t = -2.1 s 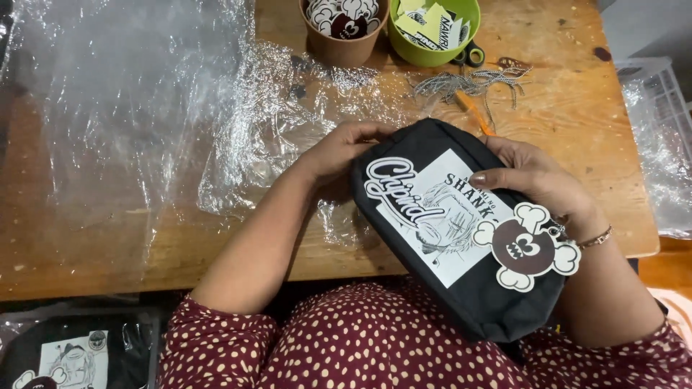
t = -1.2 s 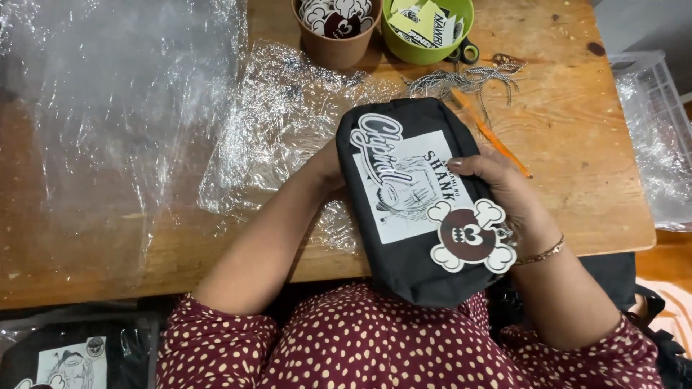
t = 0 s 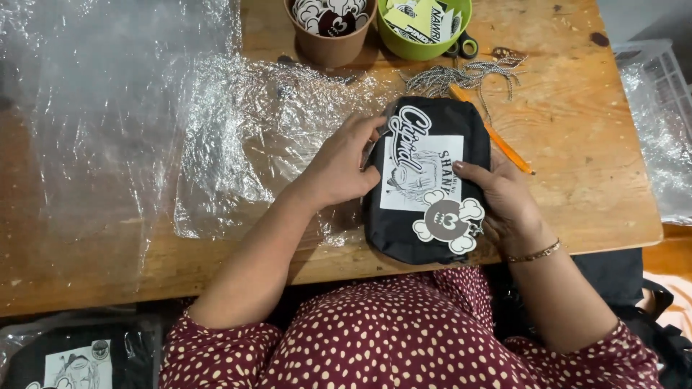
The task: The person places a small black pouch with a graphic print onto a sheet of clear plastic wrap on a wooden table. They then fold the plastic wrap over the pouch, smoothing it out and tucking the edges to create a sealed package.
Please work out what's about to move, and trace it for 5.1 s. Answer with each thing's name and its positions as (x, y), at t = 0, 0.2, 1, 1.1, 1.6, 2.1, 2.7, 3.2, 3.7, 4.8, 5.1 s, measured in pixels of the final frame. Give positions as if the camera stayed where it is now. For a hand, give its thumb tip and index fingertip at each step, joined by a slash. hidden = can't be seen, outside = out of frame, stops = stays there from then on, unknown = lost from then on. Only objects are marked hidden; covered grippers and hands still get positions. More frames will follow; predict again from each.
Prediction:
black pouch with graphic print: (426, 179) (416, 177) (391, 191) (389, 194) (386, 185) (394, 163) (388, 154) (387, 154) (395, 152) (398, 146) (396, 146)
clear plastic bag: (281, 151) (271, 150) (252, 147) (251, 148) (248, 151) (255, 149) (247, 141) (242, 136) (253, 146) (251, 155) (251, 157)
left hand: (371, 170)/(386, 122) (367, 165)/(378, 124) (355, 107)/(354, 105) (362, 104)/(357, 104) (348, 119)/(344, 120) (358, 149)/(361, 123) (317, 188)/(310, 181) (316, 161)/(316, 154) (318, 201)/(316, 175) (333, 198)/(328, 200) (345, 205)/(337, 211)
right hand: (442, 157)/(449, 150) (427, 158)/(436, 151) (411, 173)/(426, 126) (406, 177)/(422, 125) (409, 164)/(429, 124) (424, 144)/(443, 122) (424, 134)/(437, 115) (419, 135)/(437, 113) (432, 126)/(449, 107) (434, 125)/(455, 105) (431, 127)/(455, 102)

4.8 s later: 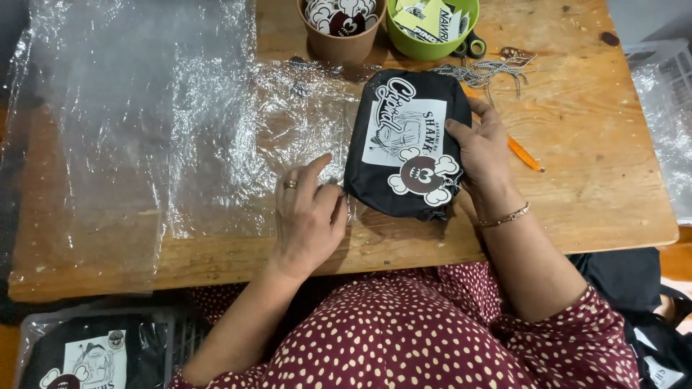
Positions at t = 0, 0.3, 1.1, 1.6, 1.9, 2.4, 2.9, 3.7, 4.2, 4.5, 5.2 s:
black pouch with graphic print: (408, 144) (405, 144) (406, 141) (403, 140) (403, 140) (399, 141) (393, 148) (390, 148) (383, 167) (383, 165) (396, 155)
clear plastic bag: (265, 149) (265, 151) (265, 154) (264, 155) (266, 157) (264, 162) (264, 174) (272, 167) (265, 165) (266, 166) (279, 146)
left hand: (343, 192)/(338, 194) (355, 199)/(347, 205) (372, 221)/(366, 226) (371, 191)/(345, 177) (358, 189)/(350, 188) (375, 179)/(360, 174) (330, 97)/(322, 81) (357, 60)/(359, 70) (357, 88)/(356, 91) (376, 123)/(344, 97) (384, 159)/(363, 142)
right hand: (442, 122)/(464, 103) (440, 124)/(464, 100) (453, 117)/(479, 85) (412, 124)/(460, 87) (408, 142)/(464, 84) (402, 143)/(457, 77) (406, 141)/(432, 95) (411, 142)/(430, 90) (415, 141)/(416, 116) (406, 144)/(420, 107) (424, 137)/(442, 111)

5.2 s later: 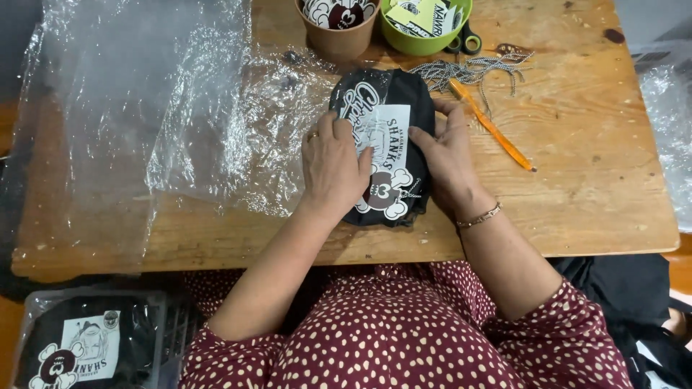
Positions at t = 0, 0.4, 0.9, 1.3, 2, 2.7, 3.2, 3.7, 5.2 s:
black pouch with graphic print: (381, 148) (372, 154) (367, 160) (360, 165) (359, 158) (348, 151) (332, 147) (323, 139) (362, 135)
clear plastic bag: (265, 135) (261, 142) (256, 150) (253, 151) (247, 144) (242, 132) (240, 132) (235, 131) (274, 146)
left hand: (370, 152)/(349, 134) (355, 187)/(333, 160) (330, 198)/(314, 191) (341, 212)/(311, 201) (336, 208)/(317, 204) (312, 204)/(308, 210) (309, 210)/(304, 212) (291, 211)/(290, 210) (326, 106)/(314, 73)
right hand: (407, 130)/(427, 104) (403, 145)/(419, 109) (414, 138)/(426, 133) (384, 244)/(387, 209) (369, 232)/(367, 211) (383, 224)/(362, 190) (350, 222)/(339, 178) (336, 209)/(342, 172) (401, 139)/(402, 99)

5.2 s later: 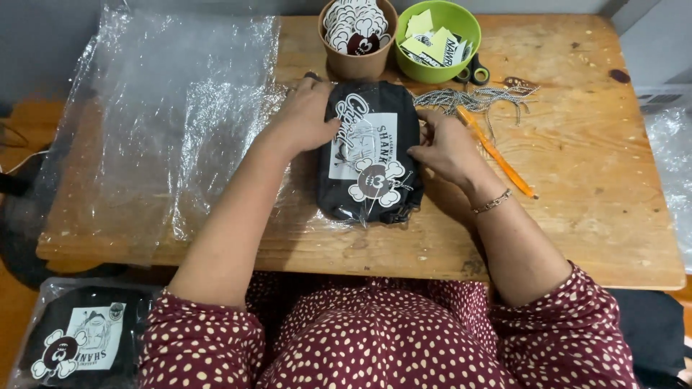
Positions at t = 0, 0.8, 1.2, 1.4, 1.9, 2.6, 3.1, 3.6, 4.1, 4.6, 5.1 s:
black pouch with graphic print: (370, 152) (377, 170) (373, 161) (374, 165) (363, 173) (349, 187) (346, 190) (340, 191) (353, 177) (353, 172) (351, 171)
clear plastic bag: (287, 157) (321, 180) (323, 179) (324, 182) (326, 180) (294, 184) (288, 181) (281, 184) (286, 168) stops
left hand: (338, 123)/(330, 93) (353, 124)/(336, 106) (340, 117)/(336, 97) (345, 115)/(348, 113) (363, 110)/(355, 112) (380, 101)/(371, 114) (379, 108)/(375, 115) (359, 97)/(357, 108) (385, 81)/(385, 88) (386, 184)/(362, 171) (382, 172)/(370, 183)
right hand: (407, 159)/(410, 122) (406, 138)/(415, 102) (407, 126)/(402, 117) (406, 127)/(402, 115) (393, 137)/(391, 124) (380, 162)/(381, 151) (427, 120)/(413, 110) (394, 139)/(388, 132) (400, 139)/(399, 148) (387, 164)/(401, 170) (394, 173)/(398, 156)

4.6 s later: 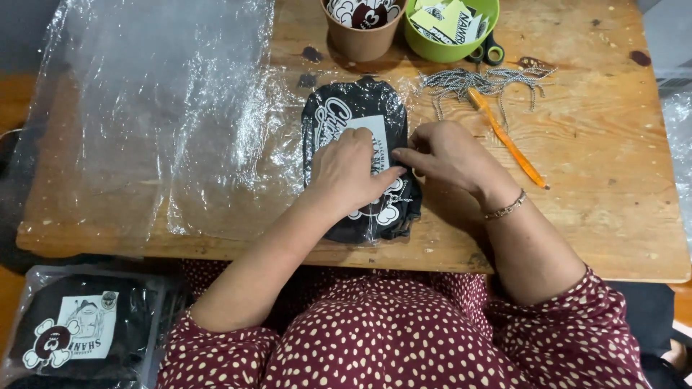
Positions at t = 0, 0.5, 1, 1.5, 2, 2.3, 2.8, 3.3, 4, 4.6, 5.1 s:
black pouch with graphic print: (359, 160) (356, 159) (347, 155) (327, 146) (314, 145) (315, 148) (311, 141) (303, 137) (290, 140) (270, 133) (273, 132)
clear plastic bag: (292, 157) (289, 155) (287, 156) (287, 142) (285, 140) (285, 142) (286, 139) (289, 137) (292, 142) (292, 143) (306, 144)
left hand: (395, 174)/(369, 159) (391, 161)/(376, 172) (398, 159)/(386, 171) (396, 158)/(384, 169) (396, 156)/(374, 141) (384, 178)/(377, 139) (367, 183)/(359, 121) (355, 166)/(362, 119) (361, 122)/(358, 99) (332, 99)/(330, 94) (329, 136)/(322, 99)
right hand: (396, 152)/(409, 158) (403, 162)/(406, 142) (399, 151)/(399, 142) (391, 160)/(382, 153) (399, 142)/(393, 132) (400, 132)/(410, 107) (398, 154)/(397, 146) (402, 145)/(402, 133) (413, 161)/(414, 148) (418, 142)/(417, 141) (437, 145)/(439, 139)

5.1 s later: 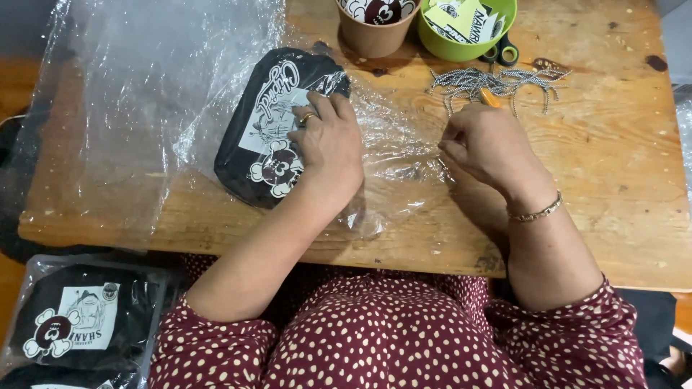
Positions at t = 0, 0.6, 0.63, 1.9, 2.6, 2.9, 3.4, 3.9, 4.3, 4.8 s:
black pouch with graphic print: (281, 128) (265, 113) (265, 114) (302, 132) (299, 124) (293, 124) (289, 124) (278, 146) (285, 166) (298, 170)
clear plastic bag: (314, 140) (315, 138) (315, 138) (343, 152) (347, 150) (351, 155) (353, 155) (339, 145) (336, 151) (351, 144)
left hand: (337, 133)/(332, 95) (313, 139)/(317, 144) (315, 139)/(318, 143) (425, 157)/(416, 146) (443, 190)/(444, 128) (372, 116)/(381, 100) (390, 128)/(393, 96) (349, 55)/(341, 63) (311, 77)/(325, 81) (319, 47)/(308, 62)
right hand: (447, 146)/(449, 140) (444, 149)/(441, 145) (444, 150)/(441, 145) (385, 190)/(385, 188) (395, 210)/(393, 207) (365, 209)/(359, 203) (377, 221)/(353, 193) (446, 119)/(411, 148) (423, 186)/(427, 194) (458, 155)/(450, 156)

